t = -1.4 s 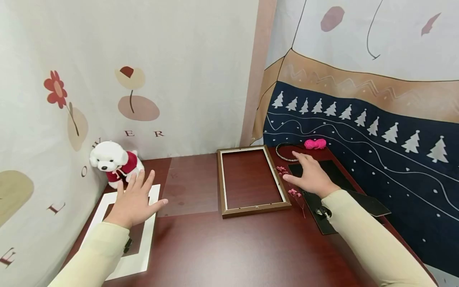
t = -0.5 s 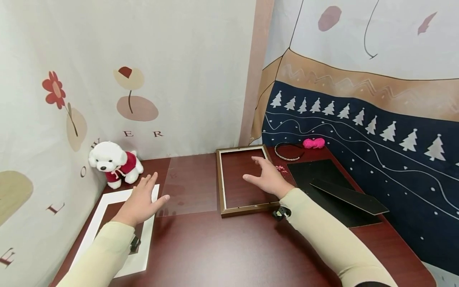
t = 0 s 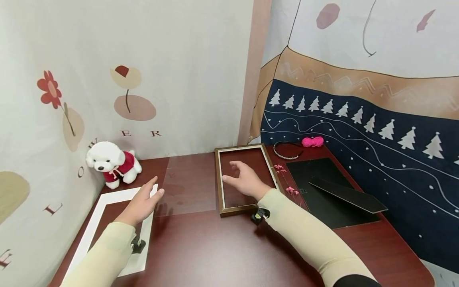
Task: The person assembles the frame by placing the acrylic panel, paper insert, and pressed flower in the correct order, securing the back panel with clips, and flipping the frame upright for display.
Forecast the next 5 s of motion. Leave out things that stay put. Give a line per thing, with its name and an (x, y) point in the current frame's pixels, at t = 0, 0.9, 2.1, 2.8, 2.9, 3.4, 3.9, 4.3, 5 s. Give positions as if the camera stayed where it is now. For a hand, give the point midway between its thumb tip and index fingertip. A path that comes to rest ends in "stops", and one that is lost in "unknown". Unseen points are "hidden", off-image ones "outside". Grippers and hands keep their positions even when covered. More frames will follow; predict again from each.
clear acrylic panel: (189, 182) (189, 182) (188, 182) (182, 183) (182, 182) (185, 182) (199, 181) (220, 179) (245, 176)
left hand: (154, 184) (154, 194) (149, 191) (148, 193) (146, 191) (146, 191) (163, 189) (187, 192) (211, 187)
right hand: (220, 170) (193, 184) (191, 186) (195, 183) (197, 182) (205, 180) (221, 177) (242, 176) (263, 173)

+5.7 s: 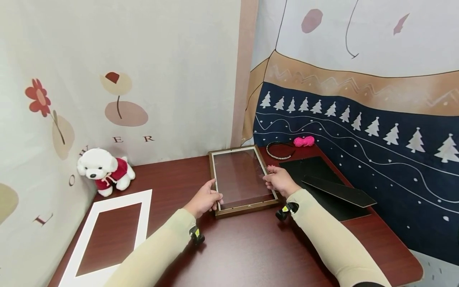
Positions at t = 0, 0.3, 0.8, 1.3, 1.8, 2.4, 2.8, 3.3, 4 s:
clear acrylic panel: (240, 176) (240, 176) (240, 178) (240, 177) (240, 178) (233, 182) (226, 184) stops
wooden picture frame: (242, 179) (242, 179) (242, 179) (242, 179) (241, 179) (234, 183) (227, 185) stops
left hand: (212, 187) (212, 187) (210, 189) (213, 194) (213, 199) (204, 205) (196, 207) (190, 206) (150, 208)
right hand: (259, 172) (259, 171) (259, 173) (258, 173) (260, 173) (255, 182) (249, 189) (248, 194) (248, 194)

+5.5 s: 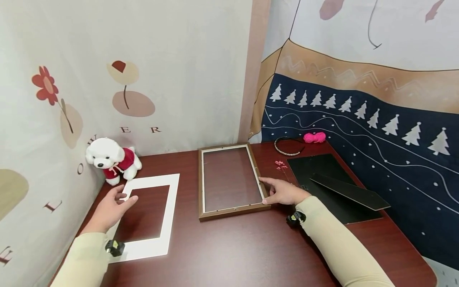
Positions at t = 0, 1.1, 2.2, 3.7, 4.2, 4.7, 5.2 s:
white paper mat insert: (143, 212) (142, 212) (152, 209) (209, 175) (223, 168) (228, 172) (230, 173)
left hand: (122, 192) (108, 215) (113, 204) (171, 176) (185, 182) (194, 194) (196, 194)
right hand: (254, 190) (254, 191) (254, 191) (232, 185) (244, 177) (248, 177) (250, 178)

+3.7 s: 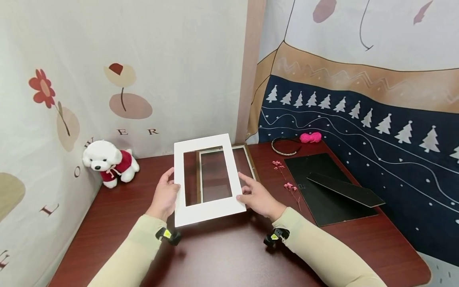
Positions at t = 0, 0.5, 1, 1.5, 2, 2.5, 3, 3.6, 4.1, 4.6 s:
white paper mat insert: (207, 175) (221, 169) (226, 172) (228, 173) stops
left hand: (169, 177) (183, 183) (192, 195) (194, 195) (196, 196) (194, 202) stops
right hand: (230, 185) (242, 178) (246, 177) (248, 178) (248, 179) (248, 180) (247, 182) (261, 176) (285, 179) (290, 198)

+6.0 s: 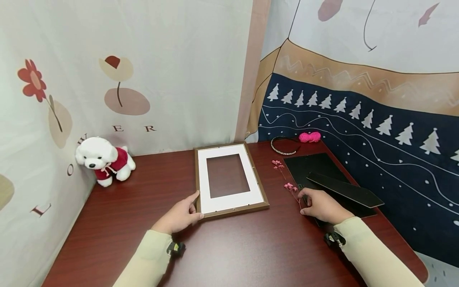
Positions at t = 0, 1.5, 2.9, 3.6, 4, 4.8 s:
pink pressed flower sprig: (292, 190) (265, 174) (218, 167) (217, 170) stops
right hand: (293, 205) (265, 190) (218, 178) (216, 180) (216, 180) (253, 171)

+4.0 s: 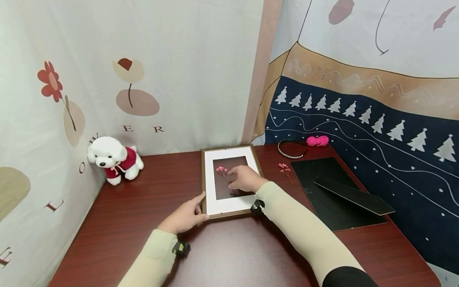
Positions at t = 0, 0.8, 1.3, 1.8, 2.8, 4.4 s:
pink pressed flower sprig: (285, 168) (285, 168) (285, 168) (285, 168) (284, 168) (245, 165)
right hand: (222, 181) (259, 173) (277, 172) (282, 176) (283, 179) (245, 175)

